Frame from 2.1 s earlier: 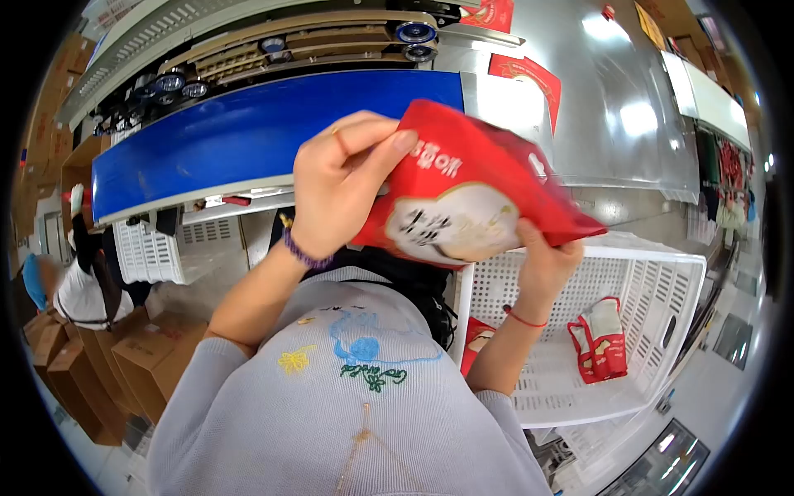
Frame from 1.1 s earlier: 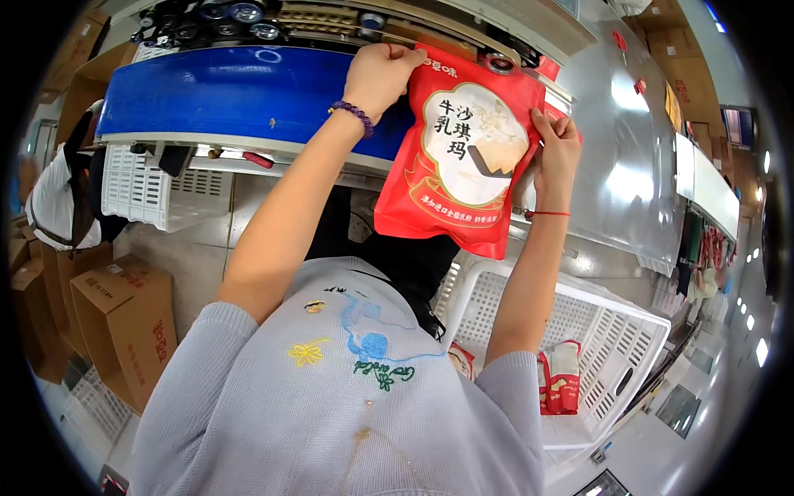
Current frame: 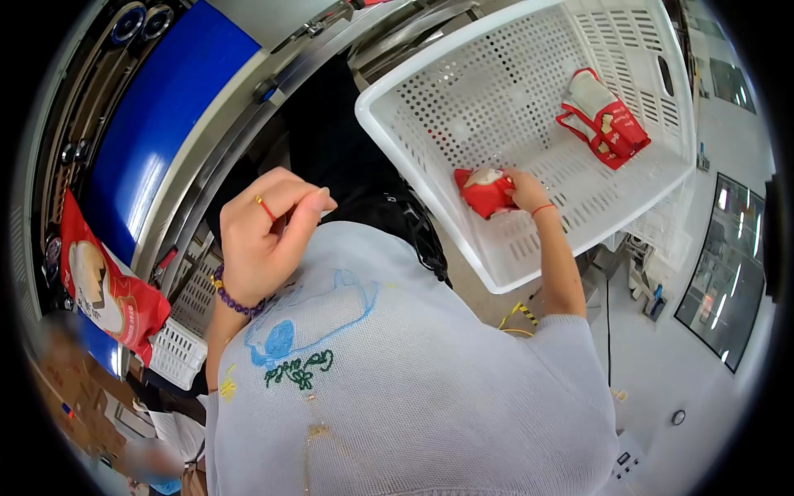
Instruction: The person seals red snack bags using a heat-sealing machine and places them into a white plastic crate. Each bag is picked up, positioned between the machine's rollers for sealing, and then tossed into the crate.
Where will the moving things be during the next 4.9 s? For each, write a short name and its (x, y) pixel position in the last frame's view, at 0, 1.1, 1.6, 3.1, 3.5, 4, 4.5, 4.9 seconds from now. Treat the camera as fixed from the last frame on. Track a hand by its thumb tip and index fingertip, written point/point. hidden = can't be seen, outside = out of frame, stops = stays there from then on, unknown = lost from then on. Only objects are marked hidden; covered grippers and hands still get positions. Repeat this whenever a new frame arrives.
red snack bag: (485, 191) (186, 133) (249, 41) (206, 110) stops
red snack bag: (604, 118) (604, 118) (604, 118) (604, 118) (543, 44) (412, 91) (291, 94) (189, 64)
left hand: (312, 197)/(319, 197) (210, 138)/(218, 120) (201, 35)/(210, 37) (288, 134)/(297, 149) (300, 132)/(306, 148) (362, 118)/(343, 54) (207, 125)/(221, 115) (200, 68)/(207, 61)
right hand: (513, 188)/(511, 172) (273, 105)/(278, 64) outside (565, 114)/(564, 113) (577, 95)/(577, 97) (453, 76)/(471, 46) (327, 85)/(325, 75) (351, 20)/(338, 8)

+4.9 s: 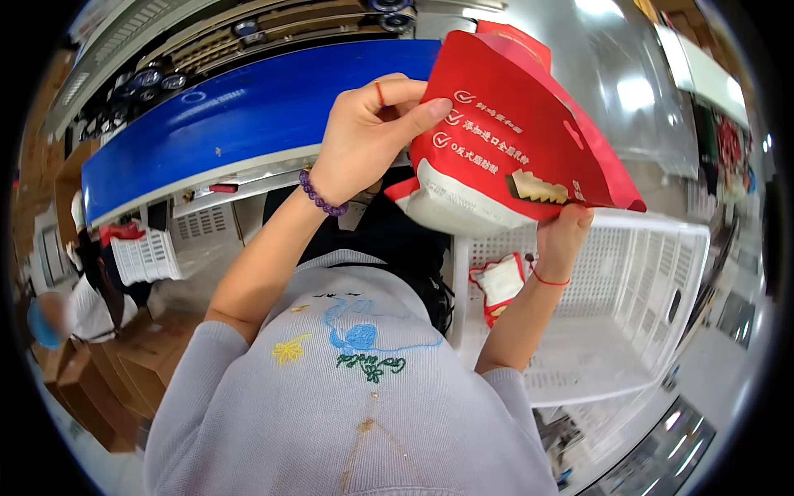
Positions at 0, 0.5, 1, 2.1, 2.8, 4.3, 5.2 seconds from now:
red snack bag: (509, 143) (492, 112) (451, 112) (319, 222) (319, 222) (319, 222) hidden
red snack bag: (501, 285) (501, 285) (501, 285) (496, 287) (570, 291) (355, 89) (258, 91)
left hand: (444, 105)/(447, 101) (433, 38)/(433, 51) (365, 25)/(372, 33) (414, 212)/(426, 224) (471, 275)/(497, 237) (239, 131)/(257, 144) (277, 286)/(280, 290)
right hand: (570, 198)/(565, 169) (563, 79)/(553, 81) (519, 47)/(511, 56) (490, 309)/(483, 308) (595, 303)/(604, 299) (461, 14)/(481, 31) (627, 176)/(623, 178)

